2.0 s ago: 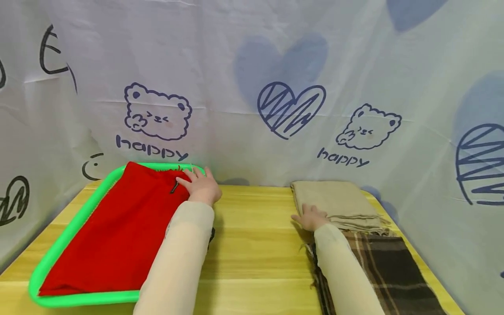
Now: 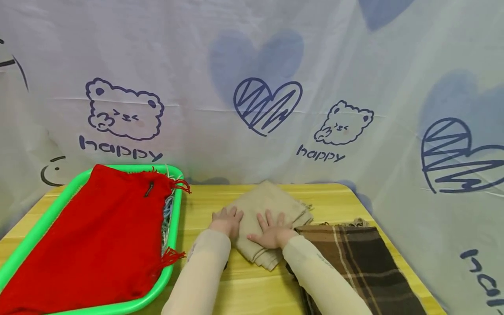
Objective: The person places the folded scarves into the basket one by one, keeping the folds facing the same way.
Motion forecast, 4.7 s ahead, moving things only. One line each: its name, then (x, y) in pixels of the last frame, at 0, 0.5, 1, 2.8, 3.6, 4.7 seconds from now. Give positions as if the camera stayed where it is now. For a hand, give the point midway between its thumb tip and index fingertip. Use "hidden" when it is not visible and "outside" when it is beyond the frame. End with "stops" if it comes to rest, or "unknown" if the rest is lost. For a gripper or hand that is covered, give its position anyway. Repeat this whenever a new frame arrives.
folded beige scarf: (266, 221) (256, 225) (251, 230) (246, 232) (253, 220) (242, 196)
left hand: (239, 217) (233, 230) (235, 215) (218, 216) (226, 199) (210, 178)
right hand: (251, 220) (247, 226) (245, 219) (262, 217) (267, 206) (260, 178)

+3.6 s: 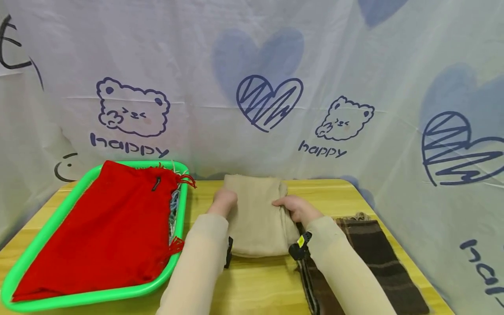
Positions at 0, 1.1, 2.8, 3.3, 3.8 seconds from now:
folded beige scarf: (257, 215) (244, 189) (129, 206) (120, 220) (120, 220)
left hand: (230, 196) (214, 173) unknown
right hand: (269, 200) (263, 173) (163, 185) (180, 161) (220, 157)

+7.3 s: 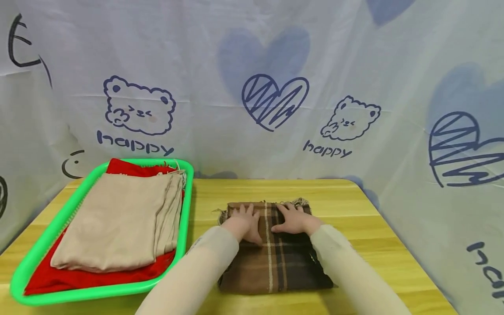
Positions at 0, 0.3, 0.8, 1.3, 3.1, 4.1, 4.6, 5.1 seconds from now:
folded brown plaid scarf: (272, 245) (271, 245) (262, 240) (257, 235) (255, 226) (249, 222) stops
right hand: (272, 214) (271, 226) (262, 221) unknown

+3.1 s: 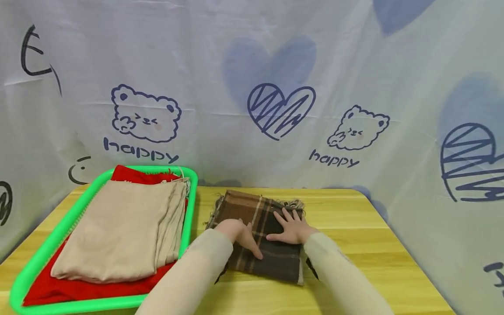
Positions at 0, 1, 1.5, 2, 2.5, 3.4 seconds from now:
left hand: (253, 235) (248, 224) (250, 228) (247, 226) (233, 212) (228, 194)
right hand: (267, 220) (266, 230) (263, 223) (263, 230) (283, 217) (276, 212)

